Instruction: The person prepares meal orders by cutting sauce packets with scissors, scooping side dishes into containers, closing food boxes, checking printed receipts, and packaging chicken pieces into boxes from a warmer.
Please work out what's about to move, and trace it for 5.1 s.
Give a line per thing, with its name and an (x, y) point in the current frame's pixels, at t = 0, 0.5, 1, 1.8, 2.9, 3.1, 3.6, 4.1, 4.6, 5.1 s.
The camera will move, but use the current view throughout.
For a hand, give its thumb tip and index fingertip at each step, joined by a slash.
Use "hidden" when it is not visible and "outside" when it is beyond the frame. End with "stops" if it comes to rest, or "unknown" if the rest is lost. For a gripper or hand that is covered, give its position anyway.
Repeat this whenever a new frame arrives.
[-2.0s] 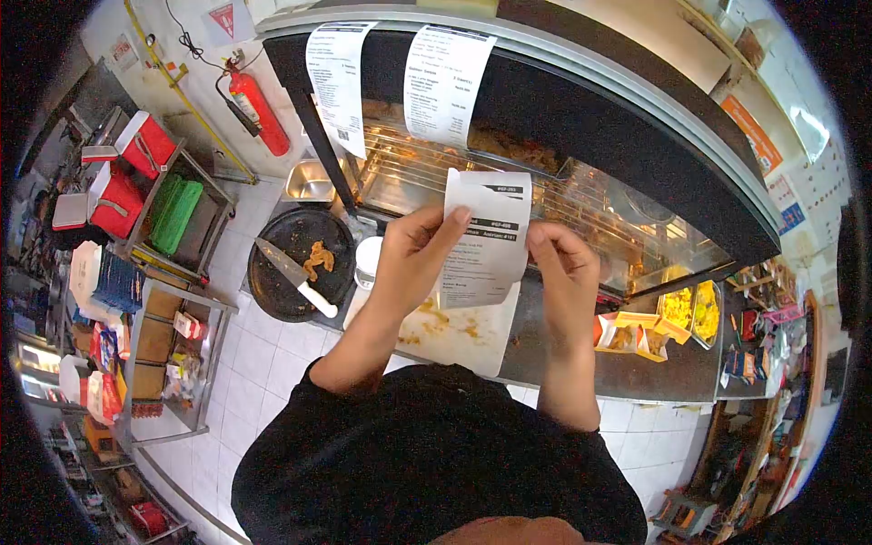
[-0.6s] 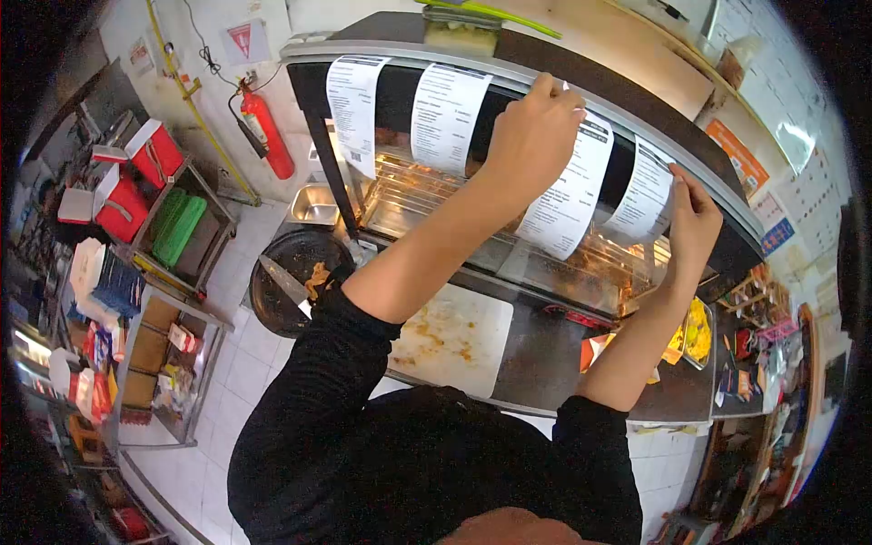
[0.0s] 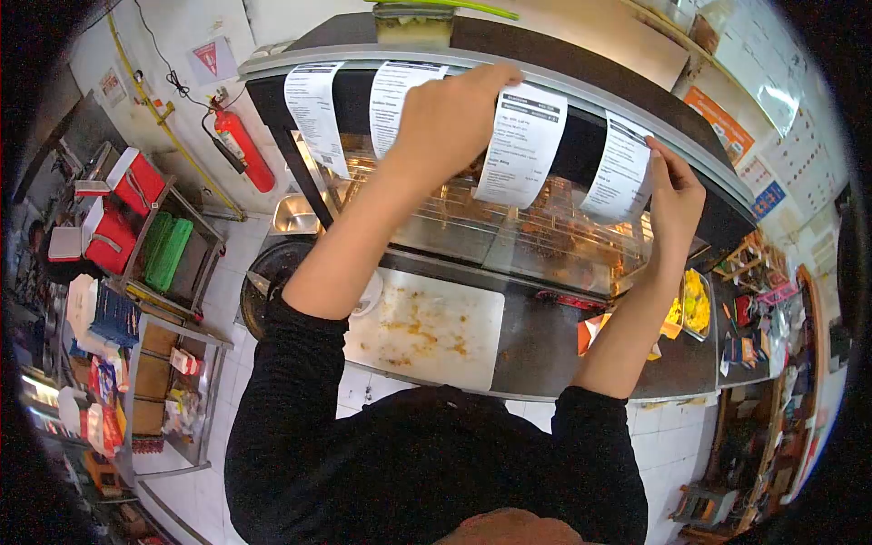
short white printed receipt: (619, 169) (619, 169) (621, 171) (598, 170) stops
open yellow food box: (590, 334) (590, 334) (590, 334) (590, 334) (590, 334) (590, 334) (598, 330) (596, 334) (552, 341) (539, 333)
open yellow food box: (648, 335) (648, 335) (648, 335) (648, 335) (648, 335) (648, 335) (648, 335) (644, 334) (602, 345) (598, 344)
left hand: (493, 95)/(519, 87) (489, 96)/(511, 85) (524, 104)/(512, 87) (473, 362)/(479, 357) (536, 438)/(527, 447) (577, 394)/(569, 390) (617, 338)/(604, 329) (627, 353)/(610, 351) (569, 393)/(557, 376) (448, 461)/(449, 453)
right hand: (657, 153)/(653, 140) (657, 155)/(654, 142) (661, 158)/(673, 139) (527, 332)/(527, 325) (617, 496)/(596, 493) (643, 491)/(633, 484) (681, 415)/(676, 413) (654, 350)/(651, 340) (618, 368)/(615, 360) (456, 357)/(450, 344)

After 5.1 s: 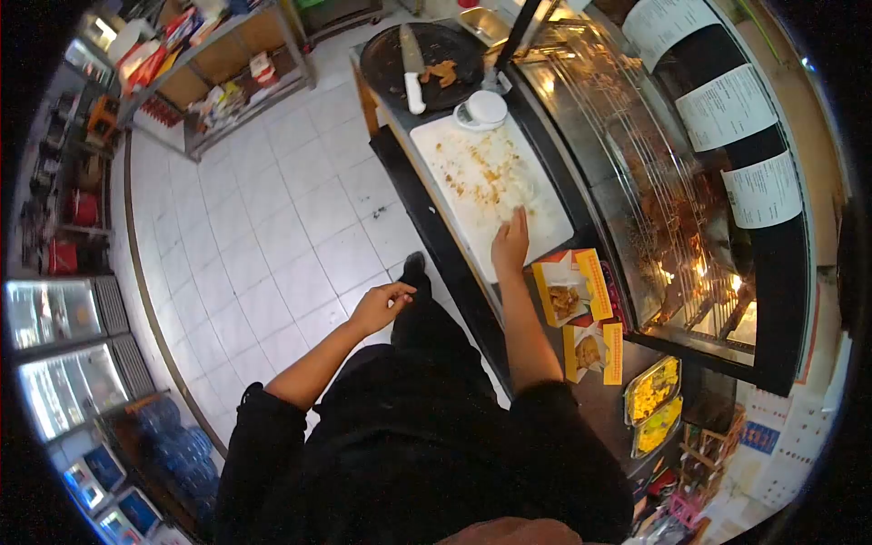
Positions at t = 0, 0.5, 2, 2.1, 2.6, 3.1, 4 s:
sliding glass warmer door: (593, 116) (593, 116) (593, 116) (593, 116) (593, 116) (593, 116) (590, 97)
left hand: (405, 297)/(412, 291) (472, 168)/(478, 161) (487, 82)/(491, 78) (495, 85)/(499, 82) (555, 129)/(560, 124) (563, 138)/(571, 132) (565, 29)/(540, 15)
right hand: (507, 222)/(513, 209) (533, 146)/(529, 147) (554, 96)/(558, 91) (562, 96)/(565, 91) (546, 116)/(565, 104) (649, 169)/(632, 120) (642, 254)/(639, 225)

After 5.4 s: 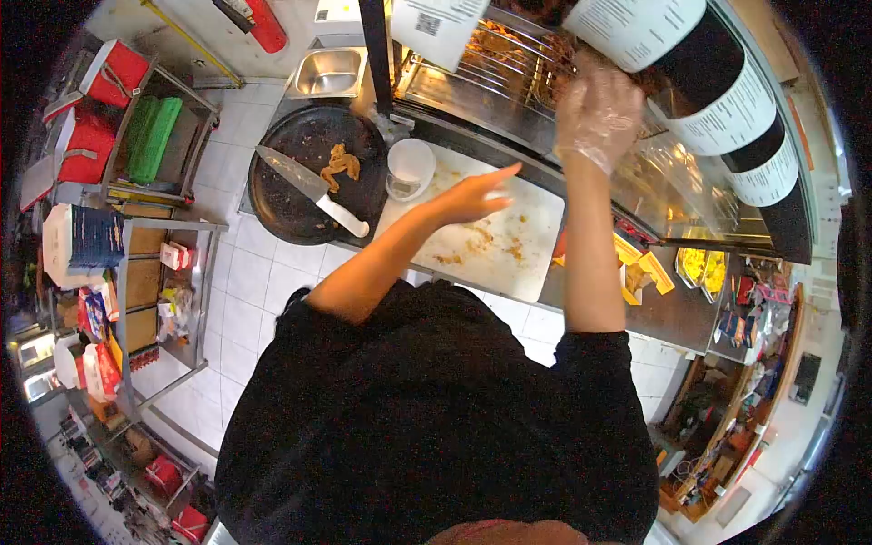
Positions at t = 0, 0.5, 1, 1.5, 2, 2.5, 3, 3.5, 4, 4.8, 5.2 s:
printed receipt with QR code: (439, 23) (439, 23) (439, 23) outside (383, 124) (387, 183) (409, 205) (382, 207) (334, 220) (352, 164) (442, 174)
fried chicken piece: hidden hidden hidden hidden hidden hidden hidden hidden hidden outside (527, 196)
left hand: (509, 201)/(516, 168) (339, 210)/(350, 189) outside outside (392, 88)/(388, 65) (395, 172)/(412, 150) (445, 199)/(452, 193) (412, 202)/(420, 200) (343, 207)/(357, 206) (276, 92)/(354, 108) (411, 84)/(475, 119)
right hand: (582, 70)/(596, 54) (607, 32)/(616, 30) (605, 37)/(615, 38) (592, 42)/(603, 43) (570, 49)/(577, 45) (584, 46)/(582, 44) (579, 233)/(581, 236) (587, 240)/(590, 238) (455, 6)/outside (455, 4)/outside (526, 198)/(536, 188)

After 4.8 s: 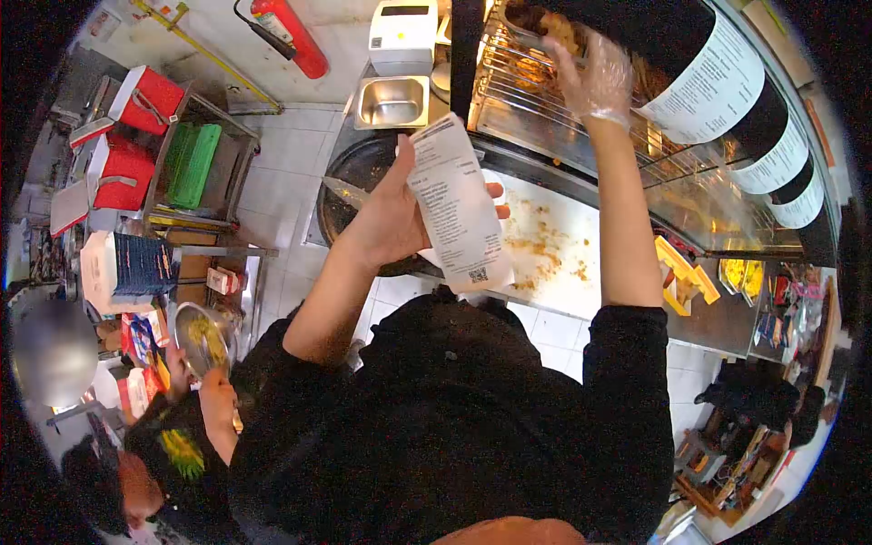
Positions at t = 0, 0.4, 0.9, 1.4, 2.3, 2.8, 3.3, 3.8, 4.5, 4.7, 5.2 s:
printed receipt with QR code: (456, 204) (559, 216) (664, 257) (664, 254) (595, 209) (604, 203) (580, 185) (530, 176) (476, 213) (486, 219) (553, 226)
fried chicken piece: (560, 30) (605, 227) (663, 282) (652, 254) hidden hidden hidden hidden hidden hidden (699, 265)
left hand: (397, 135)/(478, 156) (539, 139)/(585, 171) (676, 202)/(685, 217) (677, 236)/(684, 230) (587, 174)/(608, 152) (589, 158)/(622, 141) (554, 135)/(591, 111) (500, 126)/(558, 121) (453, 170)/(500, 162) (466, 178)/(503, 162) (551, 187)/(559, 166)
right hand: (554, 51)/(573, 31) (603, 229)/(610, 218) (671, 288)/(666, 281) (646, 260)/(655, 254) (572, 26)/(582, 17) (551, 23)/(565, 12) (542, 19)/outside (549, 21)/(555, 5) (557, 7)/outside (567, 25)/outside (617, 126)/(618, 103)

